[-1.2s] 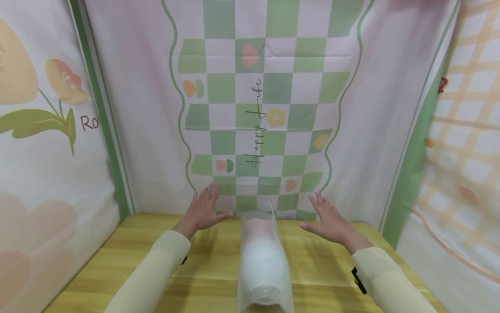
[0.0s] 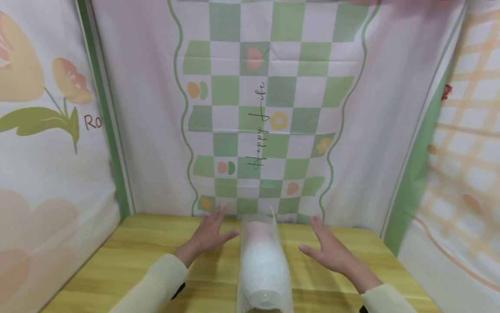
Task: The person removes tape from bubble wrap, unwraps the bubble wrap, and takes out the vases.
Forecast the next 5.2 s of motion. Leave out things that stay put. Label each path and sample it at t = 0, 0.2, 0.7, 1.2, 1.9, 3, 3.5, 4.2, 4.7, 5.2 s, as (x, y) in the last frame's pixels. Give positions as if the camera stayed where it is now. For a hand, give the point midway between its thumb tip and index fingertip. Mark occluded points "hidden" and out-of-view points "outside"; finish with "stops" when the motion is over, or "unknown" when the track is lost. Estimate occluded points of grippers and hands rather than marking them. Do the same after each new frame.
left hand: (242, 218) (244, 222) (251, 230) (254, 236) (261, 243) (267, 246) stops
right hand: (316, 230) (316, 235) (313, 244) (308, 253) (299, 267) (290, 268) (290, 270) stops

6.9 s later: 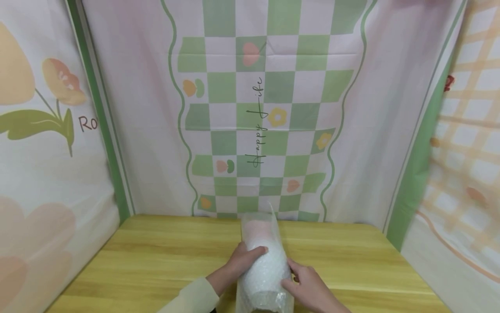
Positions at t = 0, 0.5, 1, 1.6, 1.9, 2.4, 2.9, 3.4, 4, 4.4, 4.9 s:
right hand: (294, 270) (294, 269) (294, 267) (295, 267) (296, 267) (297, 267) (299, 267) (300, 254) (293, 248) stops

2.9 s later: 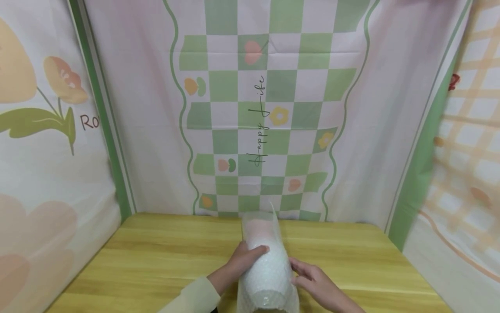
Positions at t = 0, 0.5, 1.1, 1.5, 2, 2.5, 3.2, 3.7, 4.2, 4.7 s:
right hand: (301, 266) (302, 254) (295, 248) (291, 248) (292, 250) (293, 251) (293, 251) stops

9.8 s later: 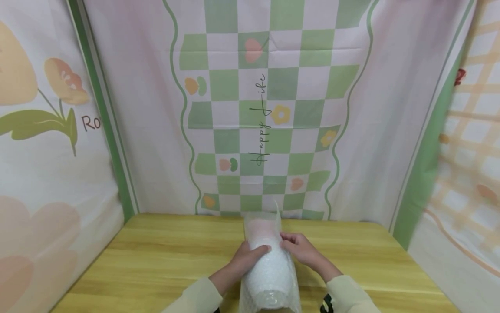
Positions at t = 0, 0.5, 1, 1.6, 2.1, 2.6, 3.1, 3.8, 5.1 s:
right hand: (291, 238) (291, 238) (291, 238) (293, 236) (294, 236) (295, 235) (297, 230) (290, 224) (287, 228)

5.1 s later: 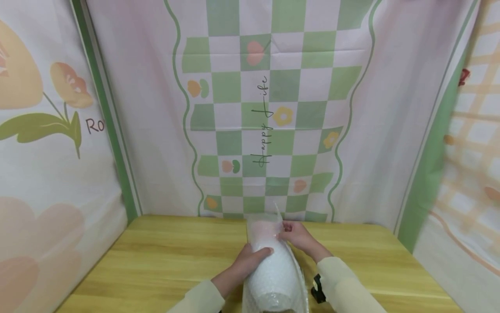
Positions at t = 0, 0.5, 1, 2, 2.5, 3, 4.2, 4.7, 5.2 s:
right hand: (289, 229) (289, 229) (291, 229) (290, 229) (288, 231) (288, 229) (297, 229) (301, 229) (304, 233)

